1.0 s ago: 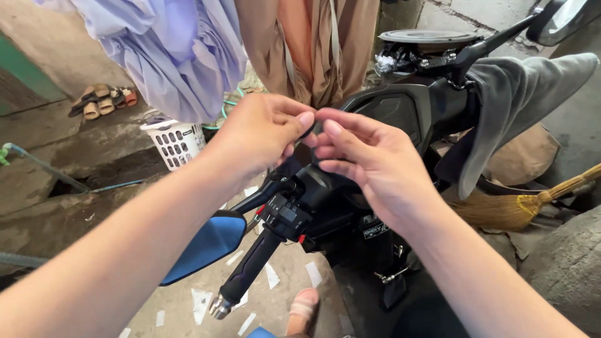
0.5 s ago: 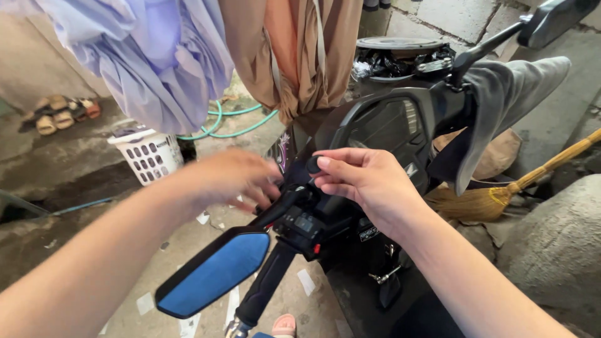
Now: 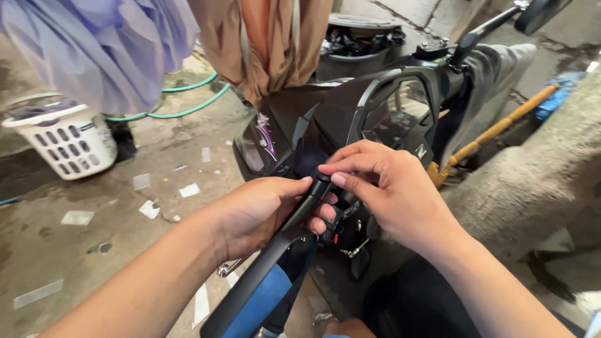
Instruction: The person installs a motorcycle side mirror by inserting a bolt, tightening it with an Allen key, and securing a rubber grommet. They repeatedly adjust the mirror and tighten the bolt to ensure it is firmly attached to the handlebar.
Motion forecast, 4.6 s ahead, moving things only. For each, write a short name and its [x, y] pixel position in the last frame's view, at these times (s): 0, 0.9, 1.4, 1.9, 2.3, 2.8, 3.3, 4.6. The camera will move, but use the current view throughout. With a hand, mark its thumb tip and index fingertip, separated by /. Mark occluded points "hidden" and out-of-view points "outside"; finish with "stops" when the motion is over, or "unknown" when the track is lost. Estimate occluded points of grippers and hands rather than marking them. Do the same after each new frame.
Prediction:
small black rubber grommet: [323, 176] [336, 174] [340, 173] hidden hidden hidden hidden hidden
black side mirror with blue-tinted glass: [263, 280] [282, 276] [284, 277] [290, 273] [291, 273] [291, 273] [289, 278] [263, 235]
left hand: [309, 178]/[331, 200] [333, 171]/[338, 196] [339, 166]/[339, 193] [335, 167]/[333, 199] [332, 170]/[331, 202] [328, 174]/[334, 200] [337, 173]/[329, 199] [235, 231]/[247, 227]
right hand: [334, 176]/[325, 168] [347, 165]/[333, 164] [355, 171]/[337, 173] [345, 169]/[337, 198] [340, 170]/[337, 198] [343, 174]/[334, 203] [345, 173]/[341, 199] [436, 273]/[395, 260]

